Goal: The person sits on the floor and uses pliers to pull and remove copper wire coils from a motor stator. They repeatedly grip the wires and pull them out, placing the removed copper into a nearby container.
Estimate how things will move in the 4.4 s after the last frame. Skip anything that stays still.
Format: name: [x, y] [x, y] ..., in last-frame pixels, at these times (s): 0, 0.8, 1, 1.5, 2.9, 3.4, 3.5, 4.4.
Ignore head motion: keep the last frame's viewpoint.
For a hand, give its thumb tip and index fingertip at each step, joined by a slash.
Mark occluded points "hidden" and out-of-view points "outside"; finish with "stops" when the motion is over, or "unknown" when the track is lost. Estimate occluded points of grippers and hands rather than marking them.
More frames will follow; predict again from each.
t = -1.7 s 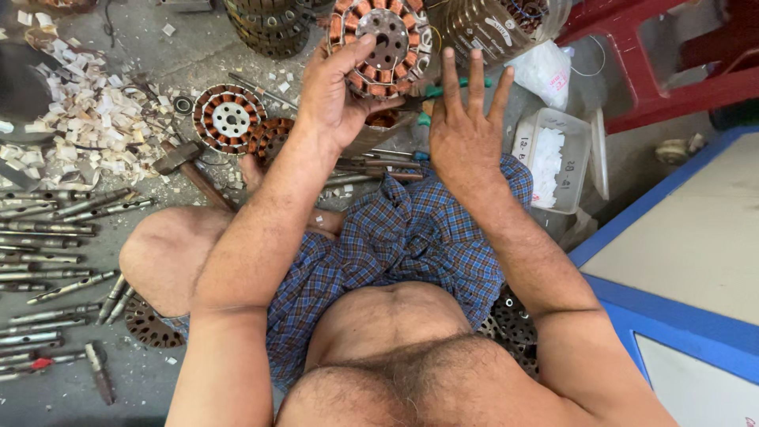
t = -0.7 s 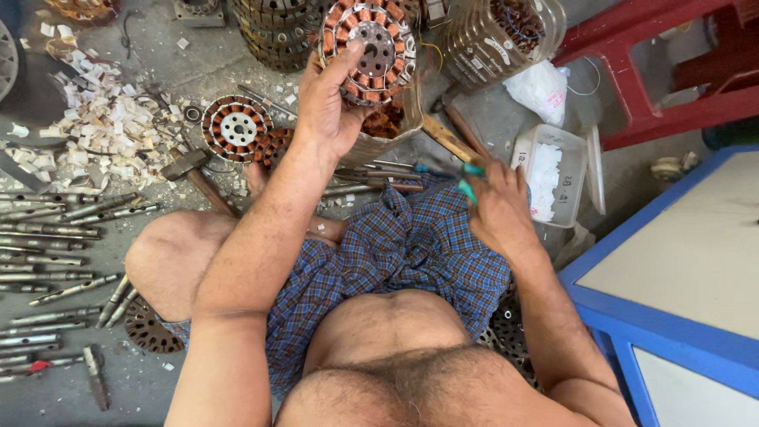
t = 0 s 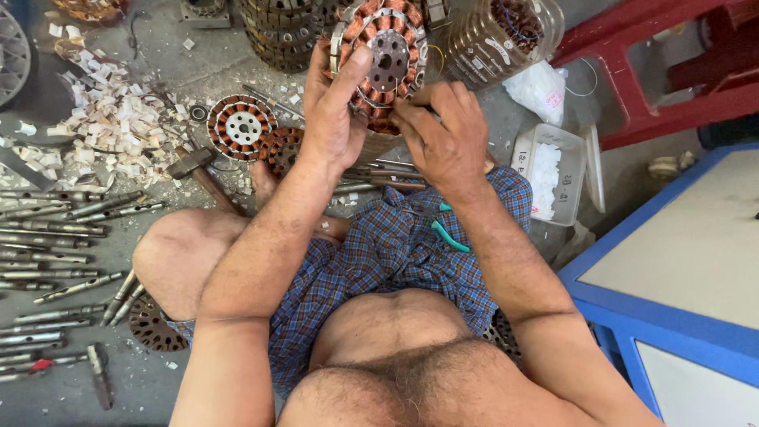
copper-wound motor stator: [381, 57] [382, 53] [383, 52] [371, 48] [383, 59] [380, 53] [379, 53] [396, 50]
left hand: [359, 63]/[351, 33] [356, 58]/[330, 48] [350, 58]/[347, 39] [340, 44]/[344, 33] [376, 73]/[349, 46] [377, 76]/[342, 48] [379, 76]/[344, 50] [397, 81]/[362, 49]
right hand: [395, 119]/[398, 103] [396, 118]/[401, 88] [402, 111]/[407, 102] [465, 139]/[472, 132] [402, 126]/[412, 113] [393, 113]/[401, 101] [392, 117]/[401, 103] [416, 119]/[419, 96]

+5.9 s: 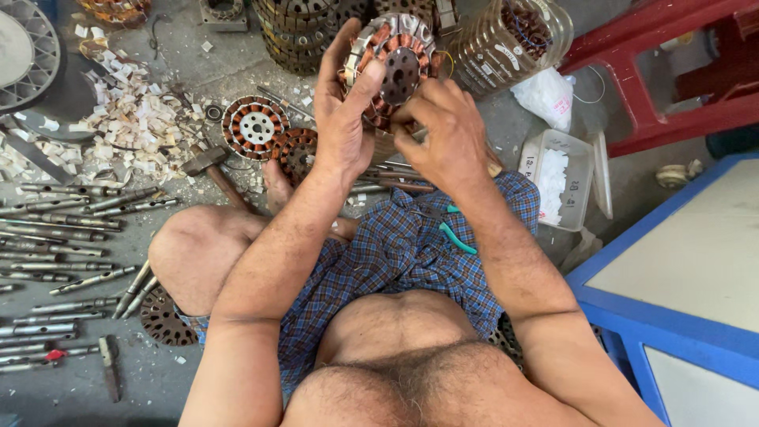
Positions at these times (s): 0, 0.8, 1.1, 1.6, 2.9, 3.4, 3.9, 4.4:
copper-wound motor stator: [393, 68] [396, 68] [396, 73] [396, 68] [336, 85] [360, 126] [362, 121] [362, 94]
left hand: [374, 73]/[355, 25] [386, 79]/[366, 29] [384, 78]/[366, 31] [381, 75]/[360, 32] [322, 93]/[296, 52] [336, 118]/[321, 90] [350, 127]/[330, 92] [345, 89]/[323, 64]
right hand: [396, 131]/[404, 119] [396, 139]/[406, 115] [400, 131]/[410, 122] [400, 128]/[403, 114] [352, 137]/[348, 82] [371, 163]/[373, 143] [378, 169]/[378, 151] unknown

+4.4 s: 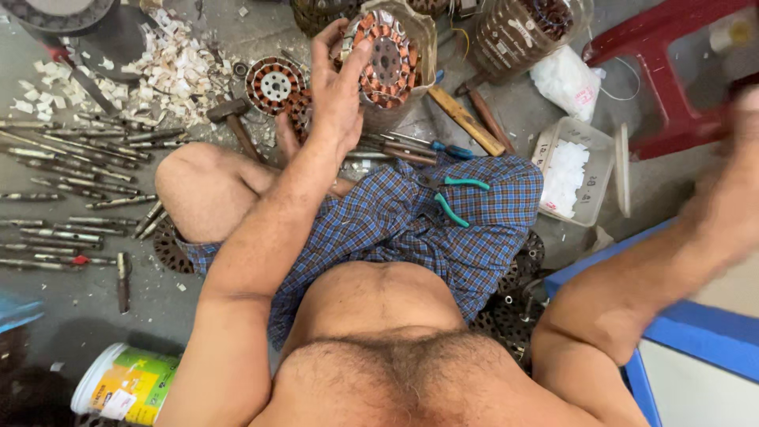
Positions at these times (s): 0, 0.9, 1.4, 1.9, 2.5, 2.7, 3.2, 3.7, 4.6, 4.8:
copper-wound motor stator: [379, 59] [399, 51] stops
stainless steel bottle: hidden hidden hidden hidden [454, 203] [460, 250] [449, 216] stops
steel bottle cap: hidden hidden hidden hidden [558, 177] [587, 270] [567, 190] [566, 212] stops

